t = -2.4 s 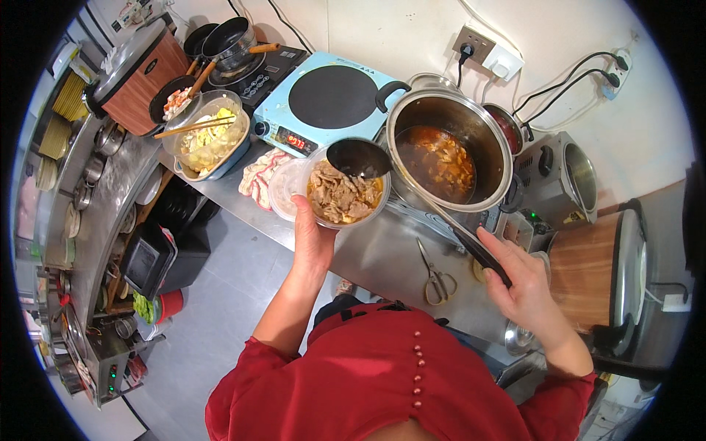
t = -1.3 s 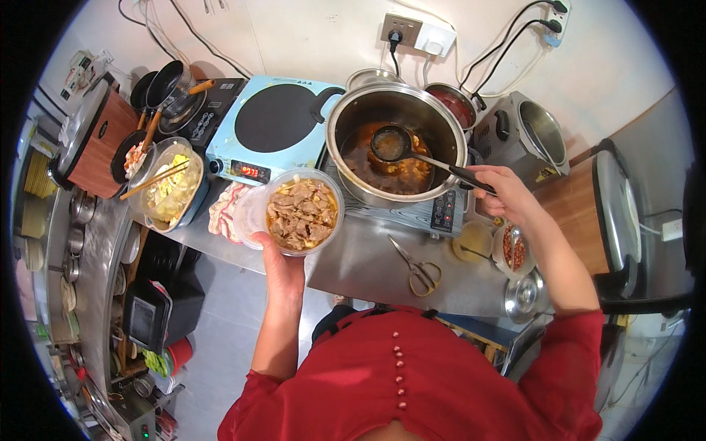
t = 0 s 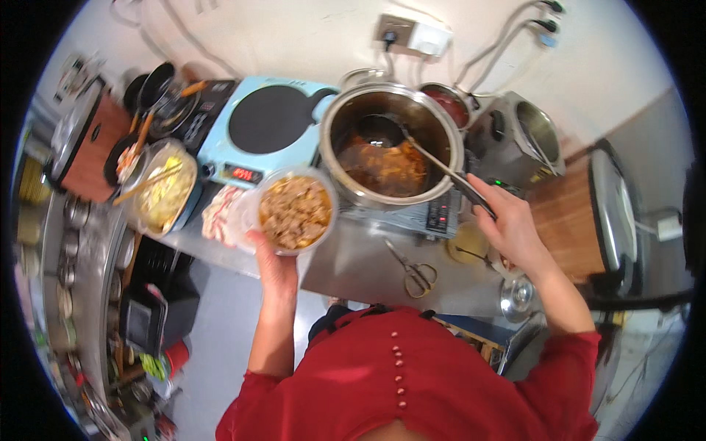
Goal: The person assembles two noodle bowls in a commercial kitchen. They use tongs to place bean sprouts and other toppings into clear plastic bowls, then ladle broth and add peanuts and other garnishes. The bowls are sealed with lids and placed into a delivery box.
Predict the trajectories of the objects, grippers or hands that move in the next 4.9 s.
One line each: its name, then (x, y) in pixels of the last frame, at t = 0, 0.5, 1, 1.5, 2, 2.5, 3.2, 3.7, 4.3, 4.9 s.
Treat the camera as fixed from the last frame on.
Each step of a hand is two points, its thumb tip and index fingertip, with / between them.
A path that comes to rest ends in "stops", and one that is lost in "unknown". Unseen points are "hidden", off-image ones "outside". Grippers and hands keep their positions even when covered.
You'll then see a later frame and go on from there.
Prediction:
clear plastic bowl of meat and noodles: (295, 211) (278, 213) (275, 214) (285, 213) (295, 209) (293, 211) (302, 217) (296, 226) stops
large ladle with black handle: (432, 161) (473, 125) (466, 128) (481, 119) (415, 165) (378, 195) (431, 157) (405, 201) (385, 228) (387, 194)
left hand: (245, 232)/(270, 207) (232, 235)/(254, 206) (228, 237)/(247, 205) (237, 238)/(259, 203) (248, 230)/(268, 205) (243, 228)/(268, 199) (252, 231)/(276, 211) (245, 244)/(269, 218) stops
right hand: (483, 202)/(477, 170) (493, 140)/(494, 136) (482, 135)/(481, 140) (518, 133)/(518, 140) (493, 190)/(466, 183) (451, 228)/(426, 209) (465, 193)/(461, 168) (481, 226)/(459, 209) (446, 269)/(425, 239) (446, 249)/(426, 207)

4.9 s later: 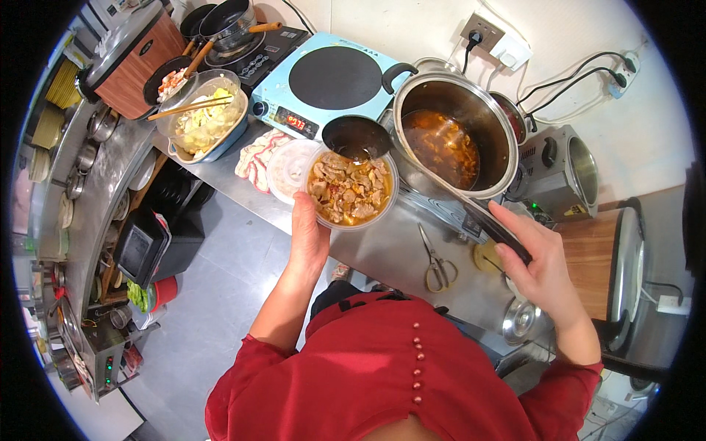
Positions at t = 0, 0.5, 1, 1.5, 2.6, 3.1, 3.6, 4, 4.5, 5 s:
clear plastic bowl of meat and noodles: (350, 186) (349, 181) (349, 179) (353, 178) (354, 176) (360, 188) (393, 222) (414, 245) (435, 247) (454, 249)
large ladle with black handle: (436, 183) (437, 190) (431, 212) (438, 193) (485, 164) (483, 166) (488, 173) stops
left hand: (293, 191)/(319, 169) (291, 188)/(320, 166) (294, 184)/(319, 164) (295, 183)/(322, 163) (305, 175)/(326, 166) (304, 187)/(330, 174) unknown
right hand: (498, 247)/(495, 201) (495, 259)/(490, 217) (501, 273)/(494, 233) (498, 262)/(495, 221) (512, 199)/(512, 178) (504, 222)/(503, 193) (492, 276)/(487, 279) (499, 272)/(502, 268) (493, 273)/(493, 268) (505, 290)/(510, 281)

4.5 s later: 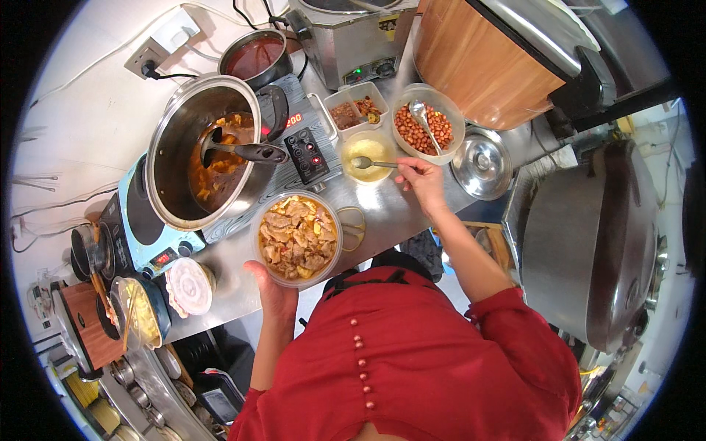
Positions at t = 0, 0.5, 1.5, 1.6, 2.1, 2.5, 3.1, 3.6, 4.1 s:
clear plastic bowl of meat and noodles: (304, 228) (320, 210) (323, 193) (323, 193) (336, 170) (331, 172) hidden hidden (324, 173)
small dark metal spoon: (378, 163) (332, 206) (383, 147) stops
small shiny spice spoon: (362, 114) (362, 114) (362, 114) (360, 115) (364, 125) (383, 89) (384, 104) (377, 107) (388, 98)
right hand: (399, 166)/(395, 162) (383, 203)/(374, 193) (372, 109)/(377, 112) (374, 106)/(379, 110) (400, 117)/(401, 119) (402, 89)/(404, 88) (404, 94)/(407, 100) (380, 108)/(383, 108) (408, 88)/(410, 95)

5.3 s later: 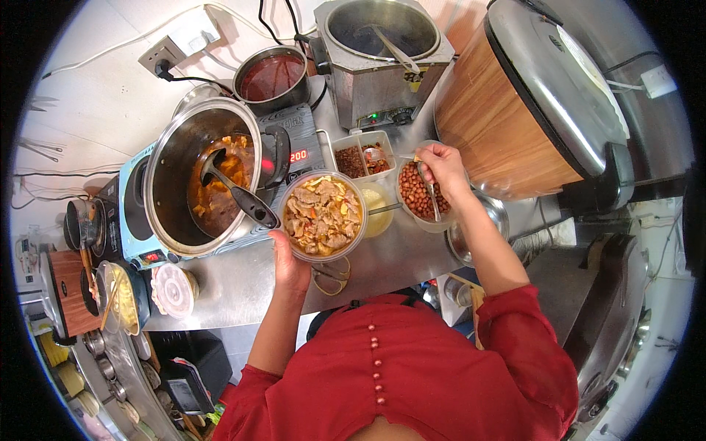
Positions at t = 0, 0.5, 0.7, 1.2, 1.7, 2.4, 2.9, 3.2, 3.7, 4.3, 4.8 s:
clear plastic bowl of meat and noodles: (323, 215) (335, 207) (330, 209) (321, 223) (319, 228) (347, 242) (316, 164) (289, 101) (304, 72) stops
small shiny spice spoon: (394, 155) (374, 185) (397, 162) (380, 165) stops
long all-steel ladle: (396, 52) (396, 52) (396, 52) (396, 52) (396, 52) (396, 52) (419, 25) outside outside outside (360, 24)
left hand: (269, 230)/(298, 208) (284, 217)/(308, 200) (279, 220)/(306, 201) (264, 238)/(298, 214) (264, 246)/(295, 222) (279, 241)/(322, 222) (206, 169)/(278, 140) (207, 109)/(267, 86) (238, 73)/(281, 64) (232, 69)/(278, 65) (236, 64)/(279, 62)
right hand: (417, 149)/(418, 158) (409, 195)/(411, 192) (414, 172)/(419, 172) (396, 117)/(414, 120) (396, 118)/(419, 119) (404, 85)/(401, 49) (434, 15)/(425, 19) outside outside outside (429, 30)/(407, 24)

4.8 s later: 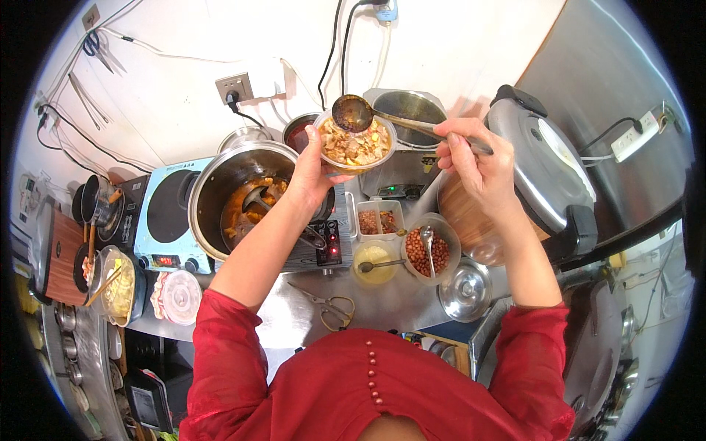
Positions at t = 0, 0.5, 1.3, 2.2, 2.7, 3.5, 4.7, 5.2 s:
clear plastic bowl of meat and noodles: (355, 141) (350, 136) (347, 137) (228, 200) (208, 331) (245, 307) stops
long all-steel ladle: (413, 125) (443, 104) (418, 122) (416, 136) (419, 149) stops
round steel lid with knob: (464, 289) (464, 289) (464, 289) (464, 289) (464, 289) (466, 288) (410, 119) (411, 118)
left hand: (310, 122)/(334, 129) (303, 122)/(330, 126) (300, 123)/(329, 128) (159, 197)/(205, 177) (179, 343)/(202, 328) (207, 306)/(223, 301) (213, 352)/(218, 351) (215, 346)/(219, 345)
right hand: (450, 137)/(440, 131) (471, 108)/(461, 106) (464, 135)/(452, 131) (428, 147)/(423, 139) (351, 281)/(346, 275) (463, 293)/(473, 281) (408, 118)/(407, 110) (418, 116)/(415, 106)

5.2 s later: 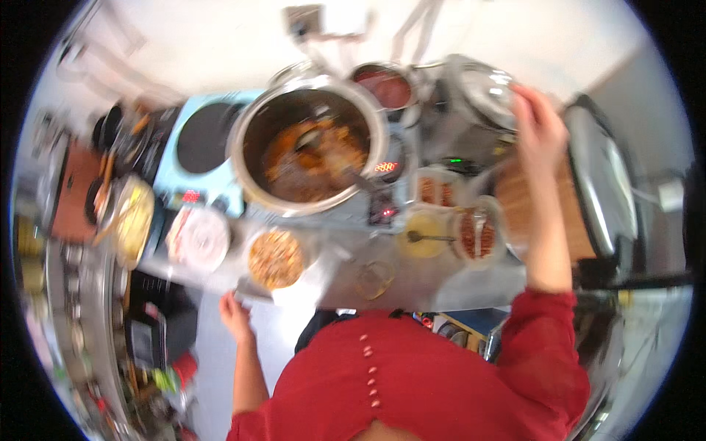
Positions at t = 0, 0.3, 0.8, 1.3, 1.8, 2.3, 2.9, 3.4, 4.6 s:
clear plastic bowl lid: (203, 238) (203, 238) (203, 238) (203, 238) (203, 238) (203, 238) (211, 237) (236, 240) (271, 262)
left hand: (231, 295)/(235, 294) (244, 294)/(246, 290) (485, 99)/(485, 92) (482, 100)/(484, 87) (494, 97)/(495, 76) (165, 202)/(166, 175) (203, 248)/(198, 241) (217, 248)/(216, 237) (296, 277)/(269, 245)
right hand: (517, 99)/(516, 88) (532, 157)/(537, 148) (498, 140)/(504, 140) (501, 152)/(506, 152) (506, 167)/(520, 152) (381, 280)/(374, 273) (232, 219)/(238, 214) (266, 220)/(271, 212) (276, 256)/(265, 237)

